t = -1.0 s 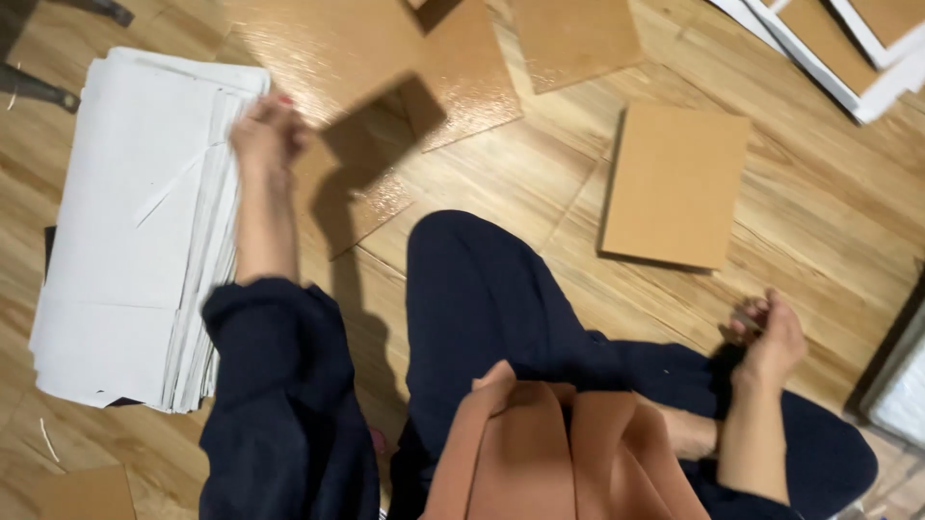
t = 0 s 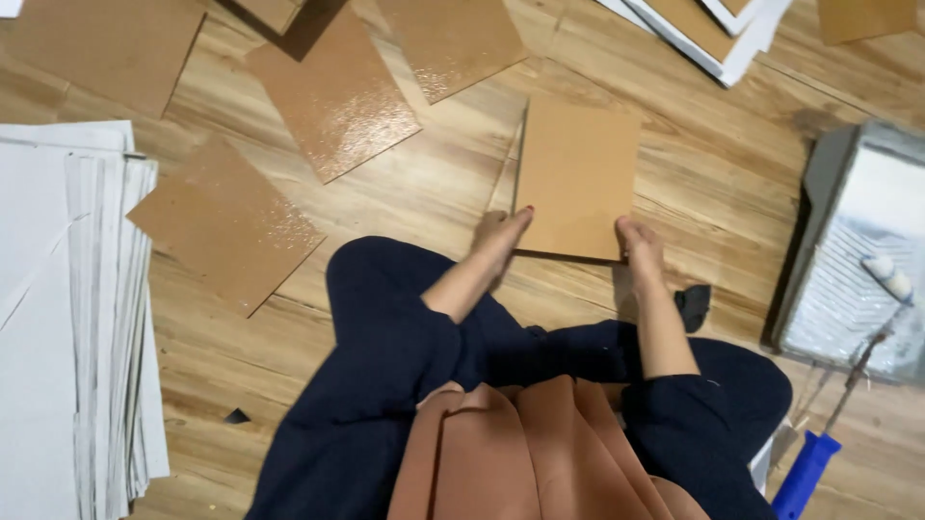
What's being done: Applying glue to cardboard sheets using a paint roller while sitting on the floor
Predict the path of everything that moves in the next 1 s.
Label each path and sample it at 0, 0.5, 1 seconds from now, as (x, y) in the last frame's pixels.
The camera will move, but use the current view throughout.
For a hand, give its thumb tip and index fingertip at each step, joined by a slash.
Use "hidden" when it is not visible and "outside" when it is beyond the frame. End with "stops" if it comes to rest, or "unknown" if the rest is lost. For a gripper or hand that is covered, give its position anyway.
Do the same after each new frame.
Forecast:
stack of brown cardboard sheets: (577, 179) (552, 189) hidden
left hand: (541, 215)/(515, 223) (521, 208)/(479, 206) (374, 370)/(371, 389)
right hand: (622, 220)/(625, 223) (655, 246)/(624, 250) (637, 255)/(617, 247)

